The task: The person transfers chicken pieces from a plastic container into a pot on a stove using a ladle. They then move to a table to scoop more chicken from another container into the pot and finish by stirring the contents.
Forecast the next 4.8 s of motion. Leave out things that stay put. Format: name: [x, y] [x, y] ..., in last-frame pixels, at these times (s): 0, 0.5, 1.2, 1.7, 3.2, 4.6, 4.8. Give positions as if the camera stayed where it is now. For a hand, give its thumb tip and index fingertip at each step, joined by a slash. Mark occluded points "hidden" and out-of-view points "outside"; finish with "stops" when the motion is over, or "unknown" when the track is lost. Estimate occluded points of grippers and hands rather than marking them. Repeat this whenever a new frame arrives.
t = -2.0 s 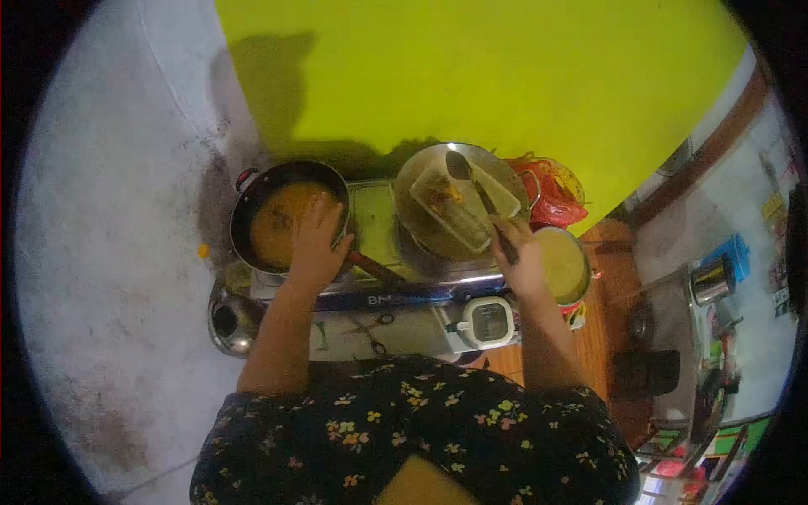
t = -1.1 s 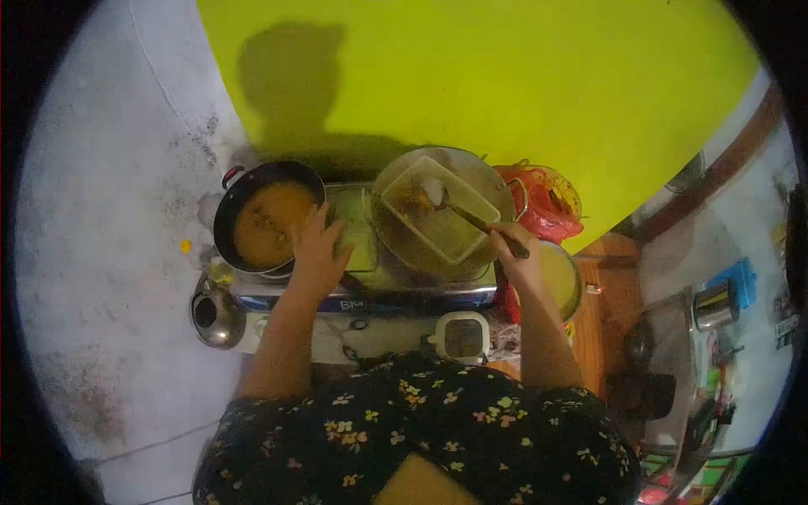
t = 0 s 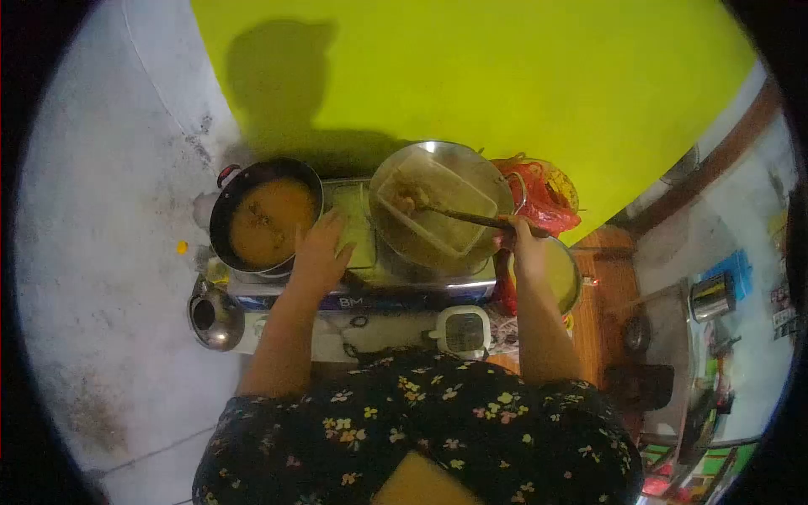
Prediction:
metal ladle with wooden handle: [465, 217] [477, 211] [344, 204] [276, 242] [234, 249] [238, 243] [257, 228]
marinated chicken piece: [403, 197] [411, 178] [273, 186] [242, 246] hidden hidden hidden
left hand: [350, 244]/[342, 215] [339, 245]/[331, 214] [245, 273]/[231, 244] [202, 294]/[189, 272] unknown
right hand: [516, 219]/[506, 219] [528, 215]/[516, 213] [397, 190]/[389, 192] [294, 233]/[293, 235] [265, 292]/[250, 279] [261, 270]/[252, 260] [284, 243]/[280, 234]

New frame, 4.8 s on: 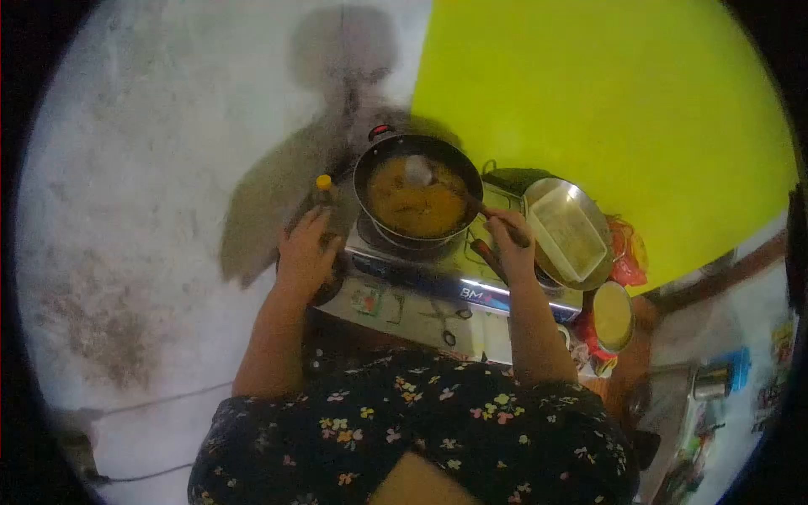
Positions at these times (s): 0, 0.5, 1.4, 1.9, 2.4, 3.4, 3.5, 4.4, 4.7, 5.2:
metal ladle with wooden handle: [467, 198] [408, 214] [237, 492] outside outside outside outside outside outside outside
left hand: [334, 241]/[325, 213] [297, 319]/[273, 297] outside outside outside outside outside outside outside outside
right hand: [493, 222]/[490, 212] [470, 195]/[452, 201] [219, 450]/[227, 461] outside outside outside outside outside outside outside

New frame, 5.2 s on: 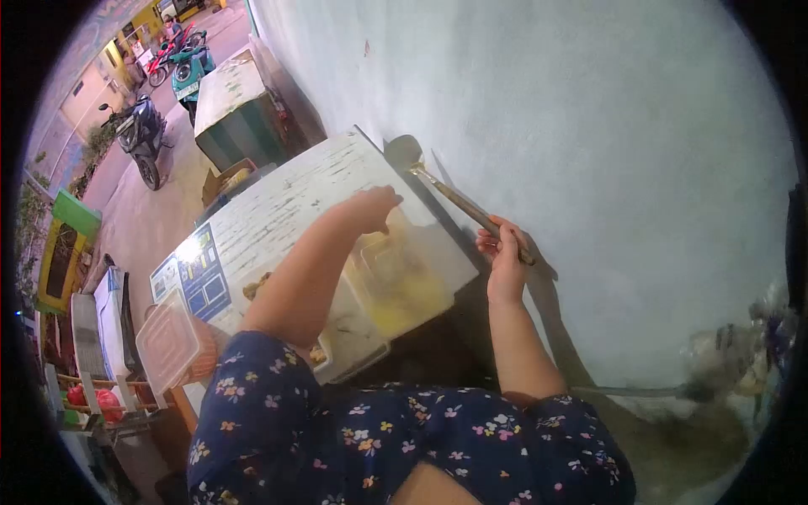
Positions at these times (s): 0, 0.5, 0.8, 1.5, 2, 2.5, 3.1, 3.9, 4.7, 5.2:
metal ladle with wooden handle: [461, 202] [455, 202] [460, 203] [440, 226] [398, 313] [414, 326] [440, 339] [465, 384] outside outside
translucent plastic container lid: [395, 264] [392, 263] [385, 263] [296, 304] [323, 318] [330, 323] stops
long yellow marinated chicken piece: hidden hidden hidden [354, 296] [354, 296] [368, 283] [358, 307] [384, 342] outside outside
left hand: [382, 234]/[399, 200] [381, 228]/[395, 197] [365, 219]/[368, 185] [260, 233]/[266, 223] [325, 265]/[319, 259] [344, 272]/[341, 270] [330, 307]/[323, 275] [356, 298]/[355, 266] [507, 486]/[539, 460] outside
right hand: [506, 227]/[492, 220] [498, 223]/[485, 217] [508, 230]/[494, 222] [499, 259]/[485, 246] [425, 338]/[422, 330] [451, 331]/[438, 330] [490, 351]/[471, 344] [515, 414]/[499, 401] outside unknown

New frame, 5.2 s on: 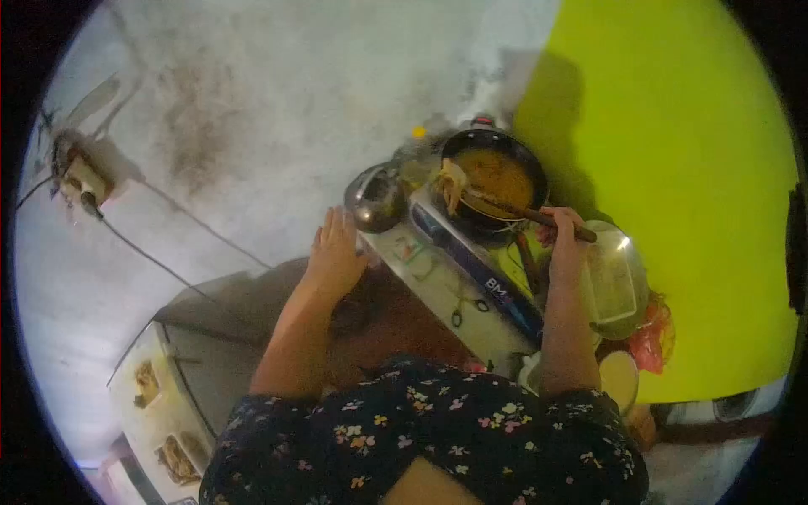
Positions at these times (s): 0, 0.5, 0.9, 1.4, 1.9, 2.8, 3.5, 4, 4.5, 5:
metal ladle with wooden handle: [515, 210] [527, 205] [532, 195] [525, 203] [472, 192] [139, 302] [114, 379] [117, 380] [134, 377] [133, 368]
long yellow marinated chicken piece: [452, 183] [493, 177] hidden hidden hidden hidden hidden hidden hidden hidden
yellow marinated chicken piece: hidden hidden hidden hidden hidden [135, 378] [135, 378] [142, 395] [152, 395] [148, 386]
left hand: [367, 256]/[345, 214] [419, 250]/[406, 208] unknown
right hand: [560, 209]/[547, 211] [544, 214]/[540, 209] [549, 223]/[547, 213] [538, 233]/[536, 225] [519, 204]/[507, 203] [152, 273]/[151, 282] [134, 386]/[125, 386] [125, 375]/[121, 376] [132, 357]/[135, 364] [129, 340]/[134, 347]

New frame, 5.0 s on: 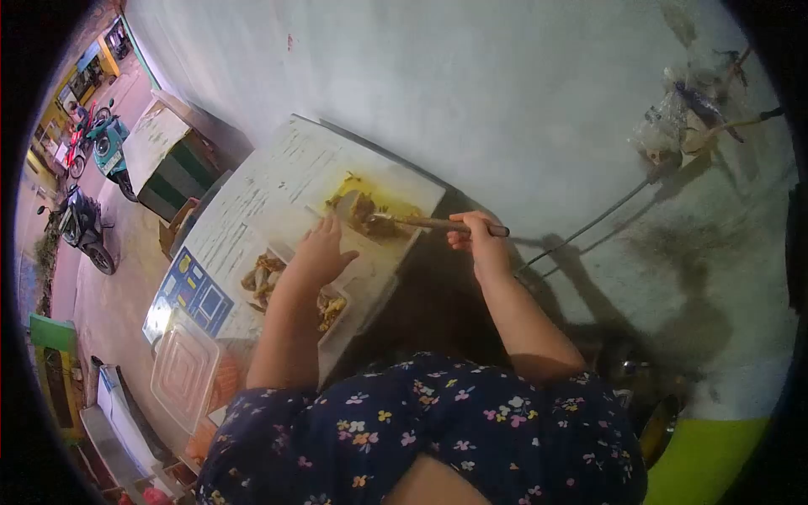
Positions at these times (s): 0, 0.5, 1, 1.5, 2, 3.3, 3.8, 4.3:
metal ladle with wooden handle: [422, 222] [482, 218] [622, 326] [664, 439] [647, 493] [664, 423] [630, 342] [468, 235]
yellow marinated chicken piece: [361, 208] [402, 185] [554, 264] [660, 395] [655, 470] hidden hidden hidden
left hand: [355, 256]/[333, 216] [384, 249]/[363, 204] [524, 305]/[512, 262] [622, 396]/[638, 368] [635, 445]/[651, 428] [619, 391]/[636, 363] [527, 311]/[530, 266] [341, 242]/[307, 209]
right hand: [469, 215]/[455, 219] [536, 222]/[519, 223] [657, 342]/[647, 337] [674, 461]/[670, 455] outside/[645, 503] [671, 453]/[668, 447] [663, 359]/[654, 354] [493, 257]/[490, 249]

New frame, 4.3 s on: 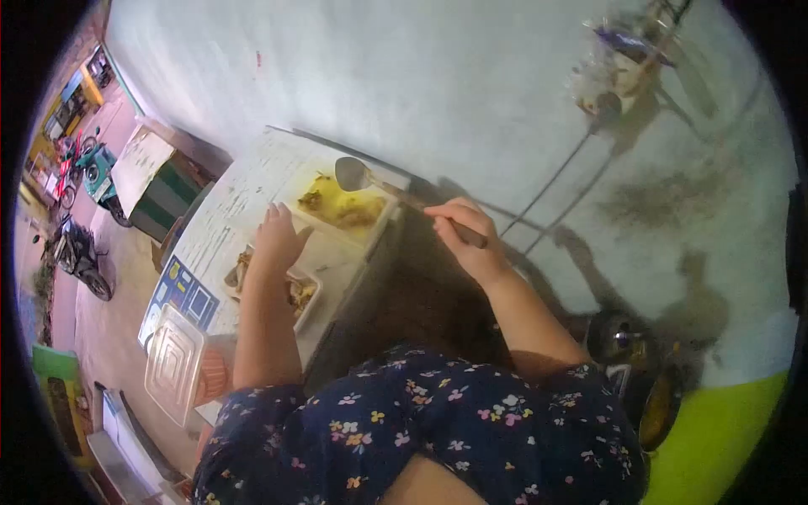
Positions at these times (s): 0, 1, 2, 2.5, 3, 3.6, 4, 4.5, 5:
metal ladle with wooden handle: [412, 202] [374, 192] [655, 362] [664, 456] [666, 460] [671, 426] [658, 371] [573, 280] [399, 219]
small brown chicken piece: [312, 199] [319, 192] [622, 301] [667, 420] hidden hidden hidden hidden hidden
left hand: [308, 230]/[277, 203] [317, 233]/[293, 204] [576, 320]/[581, 283] [641, 396]/[651, 381] [643, 409]/[652, 394] [639, 382]/[648, 365] [592, 331]/[596, 305] [451, 262]/[442, 232] [337, 243]/[315, 218]
right hand: [439, 220]/[434, 213] [417, 182]/[403, 188] [678, 389]/[670, 383] [665, 474]/[664, 468] [658, 473]/[662, 471] [677, 451]/[673, 444] [678, 394]/[671, 390] [617, 296]/[604, 291] [421, 250]/[410, 241]

